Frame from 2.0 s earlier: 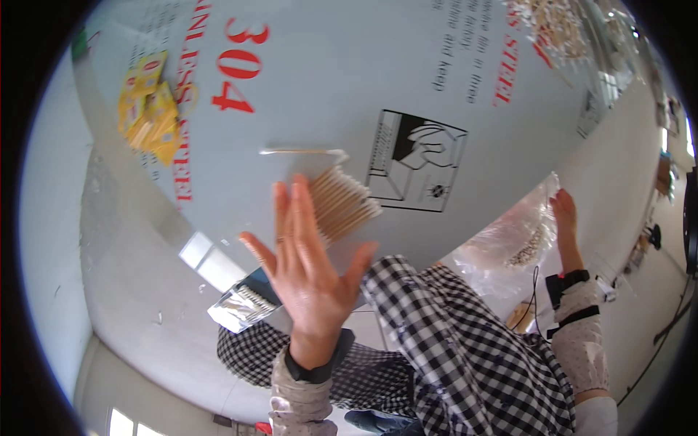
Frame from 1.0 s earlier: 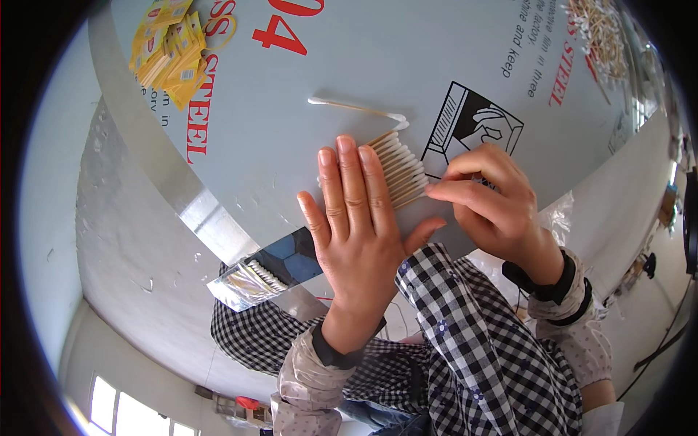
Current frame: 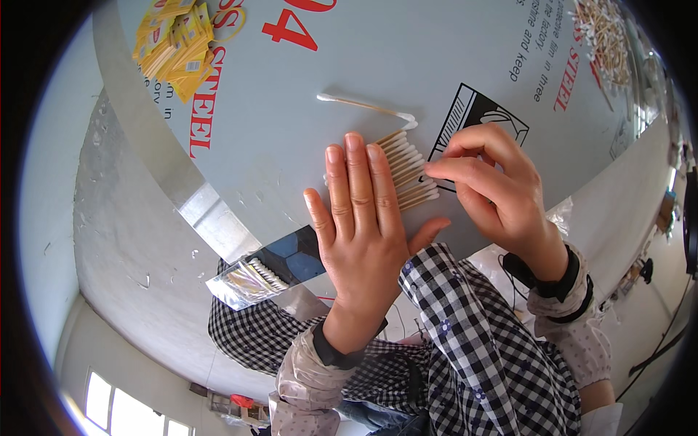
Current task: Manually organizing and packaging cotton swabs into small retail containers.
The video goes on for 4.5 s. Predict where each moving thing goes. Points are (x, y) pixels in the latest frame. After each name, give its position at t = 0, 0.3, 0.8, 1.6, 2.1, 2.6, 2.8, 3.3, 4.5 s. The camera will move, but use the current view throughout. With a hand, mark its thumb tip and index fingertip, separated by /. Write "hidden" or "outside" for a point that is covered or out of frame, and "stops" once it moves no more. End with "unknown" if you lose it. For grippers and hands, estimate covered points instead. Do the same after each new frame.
wooden cotton swab: (365, 106) (365, 106) (365, 106) (365, 106) (365, 81) (378, 74) stops
wooden cotton swab: (388, 136) (388, 136) (388, 136) (388, 136) (371, 102) (388, 95) stops
right hand: (458, 178)/(441, 169) (455, 172)/(438, 165) (450, 163)/(432, 151) (448, 154)/(419, 147) (424, 82)/(425, 80) (491, 146)/(481, 133) (475, 180)/(467, 169) (458, 199)/(439, 178) unknown

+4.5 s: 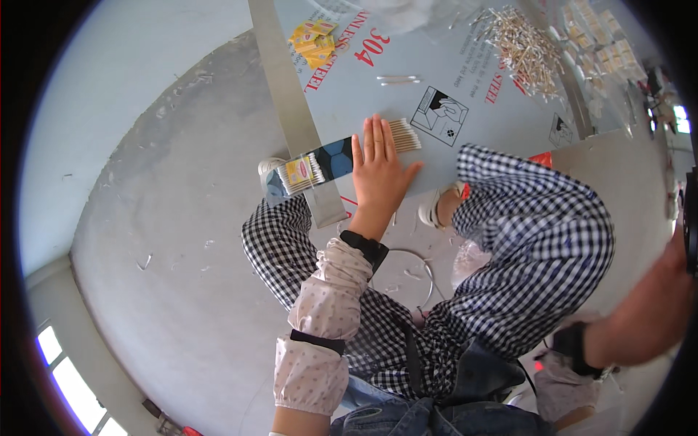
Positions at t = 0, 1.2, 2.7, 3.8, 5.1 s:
row of cotton swabs: (395, 137) (391, 163) (335, 165) (349, 164) (335, 157)
left hand: (417, 162)/(381, 122) (354, 145)/(340, 120) (314, 173)/(300, 149) (292, 216)/(288, 187) (316, 158)/(310, 134)
right hand: (642, 230)/(640, 205) (391, 131)/(394, 106) (334, 133)/(336, 106) (342, 136)/(343, 107) (343, 135)/(341, 106)

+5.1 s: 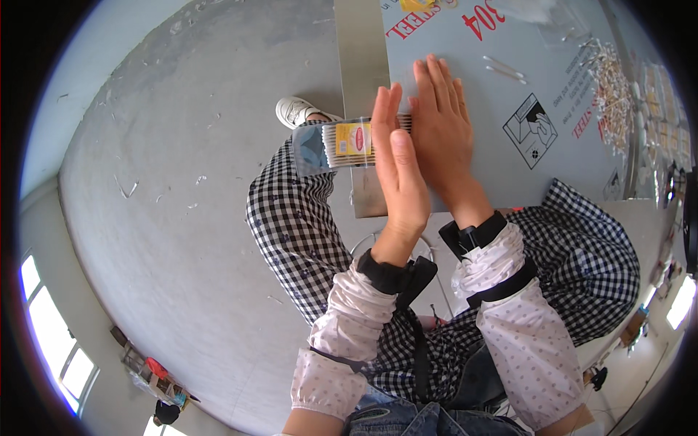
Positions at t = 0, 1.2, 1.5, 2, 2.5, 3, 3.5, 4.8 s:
row of cotton swabs: (404, 126) (399, 143) (401, 143) hidden hidden hidden hidden hidden
clear swab packet with yellow label: (340, 144) (378, 142) (381, 142) (385, 141) (387, 136) (367, 125) (335, 142) (335, 142)
handful of loose cotton swabs: hidden hidden hidden hidden hidden hidden (606, 110) (494, 76)
left hand: (394, 126)/(381, 85) (365, 97)/(361, 131) (369, 98)/(364, 129) (372, 97)/(368, 128) (368, 91)/(362, 122) (348, 119)/(347, 112) (471, 102)/(493, 69) (448, 126)/(459, 114)
right hand: (414, 99)/(424, 64) (412, 103)/(413, 66) (413, 102)/(414, 67) (407, 101)/(408, 67) (490, 102)/(495, 75) unknown

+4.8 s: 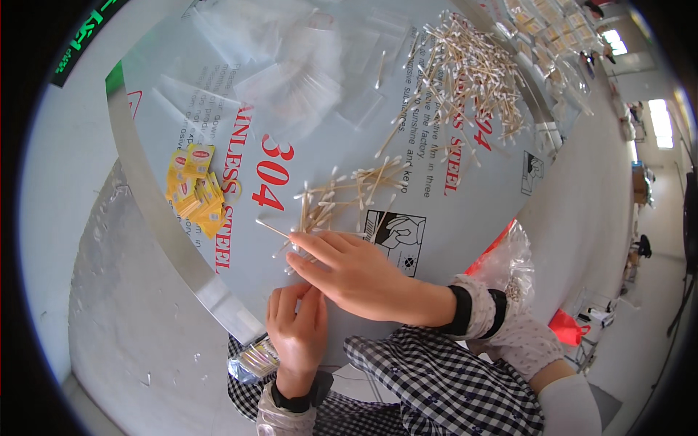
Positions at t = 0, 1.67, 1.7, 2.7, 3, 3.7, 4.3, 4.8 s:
handful of loose cotton swabs: (333, 202) (325, 205) (325, 205) (325, 205) (325, 205) (325, 205) (325, 205) (316, 213)
left hand: (317, 296)/(317, 285) (314, 295)/(313, 283) (314, 295)/(312, 284) (320, 294)/(319, 281) (317, 292)/(317, 280) (314, 295)/(312, 284) (326, 294)/(328, 278) (285, 248)/(264, 235)
right hand: (320, 278)/(299, 254) (504, 222)/(498, 210) (494, 210)/(487, 196) (424, 263)/(415, 249) (425, 258)/(421, 243) (479, 182)/(485, 171) (531, 237)/(536, 231) (357, 221)/(328, 209)

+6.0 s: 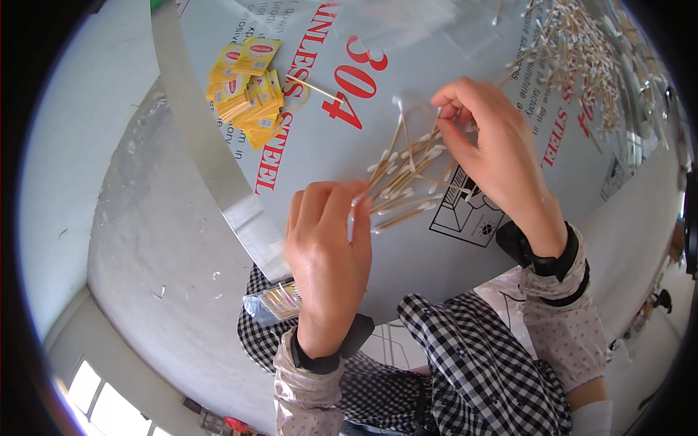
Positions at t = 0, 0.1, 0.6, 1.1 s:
wooden cotton swab: (437, 118) (438, 115) (478, 154) (457, 240)
left hand: (358, 205)/(358, 188) (353, 189)/(356, 168) (338, 132)/(331, 130) (332, 118)/(315, 119)
right hand: (450, 119)/(447, 105) (450, 118)/(446, 103) (479, 174)/(477, 171) (443, 253)/(439, 247)

